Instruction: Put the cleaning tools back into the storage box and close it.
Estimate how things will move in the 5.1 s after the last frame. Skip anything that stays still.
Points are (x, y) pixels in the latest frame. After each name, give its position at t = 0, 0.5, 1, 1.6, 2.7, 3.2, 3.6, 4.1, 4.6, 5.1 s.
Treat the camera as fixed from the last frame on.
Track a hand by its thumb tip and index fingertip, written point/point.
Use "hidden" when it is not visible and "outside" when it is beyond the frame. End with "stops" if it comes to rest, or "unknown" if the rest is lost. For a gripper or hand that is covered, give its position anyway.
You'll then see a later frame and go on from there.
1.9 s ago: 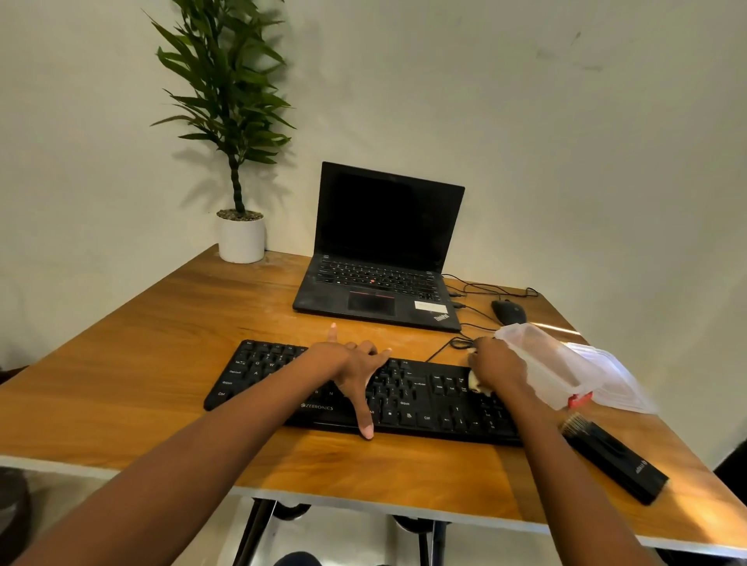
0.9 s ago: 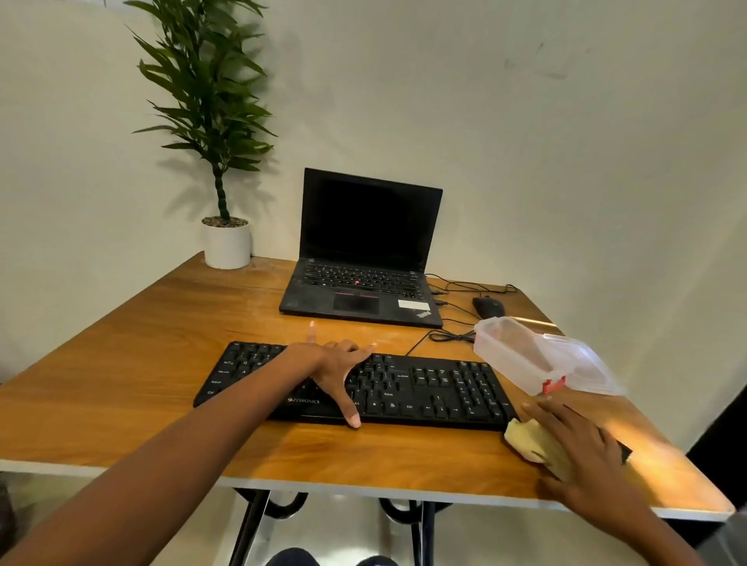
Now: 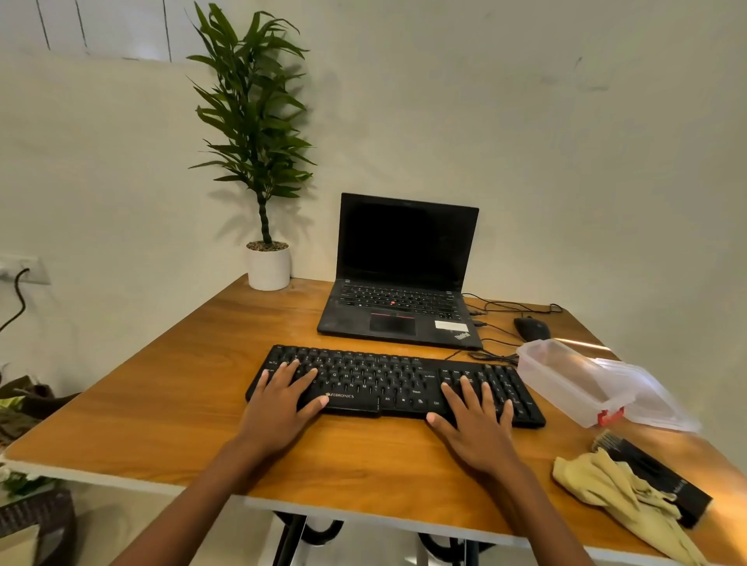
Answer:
black external keyboard: (394, 384) (392, 361) stops
yellow cleaning cloth: (623, 496) (623, 496) (623, 508) (607, 456) (585, 385) (599, 391) (631, 383) (626, 367) (607, 340) (611, 363)
left hand: (334, 393)/(315, 361) (333, 368)/(323, 340) (451, 394)/(457, 380) (596, 439)/(585, 409) (576, 295)/(588, 301) (558, 338)/(604, 338) (572, 288)/(535, 277) (572, 358)/(573, 335) (559, 336)/(550, 328) (572, 357)/(565, 349)
right hand: (429, 411)/(445, 377) (425, 379)/(441, 357) (564, 459)/(558, 434) (602, 412)/(605, 408) (607, 366)/(597, 356) (568, 367)/(566, 332) (591, 342)/(587, 337) (620, 389)/(629, 338) (611, 369)/(618, 357) (635, 457)/(640, 441)

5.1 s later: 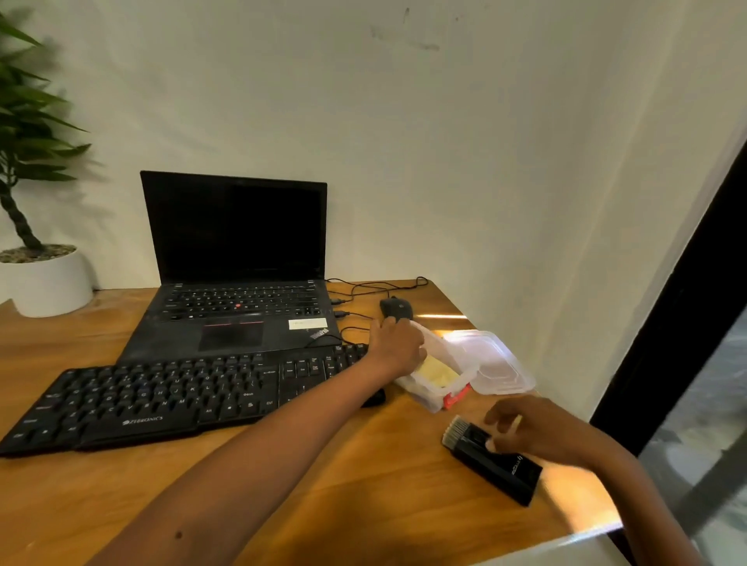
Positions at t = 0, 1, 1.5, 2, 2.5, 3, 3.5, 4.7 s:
yellow cleaning cloth: (433, 371) (438, 412) (438, 412) (438, 412) (438, 412) hidden hidden hidden
black cleaning brush: (493, 460) (494, 464) (428, 349) (430, 375) stops
clear storage box with red latches: (432, 373) (425, 376) (424, 389) (429, 381) (442, 383) (443, 381) (441, 388) (443, 381)
clear plastic lid: (490, 361) (490, 361) (490, 361) (488, 363) (485, 322) (442, 361) stops
left hand: (424, 342)/(419, 333) (435, 399)/(437, 369) (441, 403)/(409, 348) (445, 404)/(392, 346) (441, 401)/(412, 348) (435, 405)/(403, 339) (432, 420)/(431, 349) (462, 392)/(458, 381)
right hand: (478, 446)/(482, 424) (481, 472)/(483, 434) (413, 345)/(427, 331) (521, 364)/(537, 375) (502, 331)/(510, 329) (422, 389)/(423, 366) (482, 377)/(481, 358) (435, 323)/(438, 323)

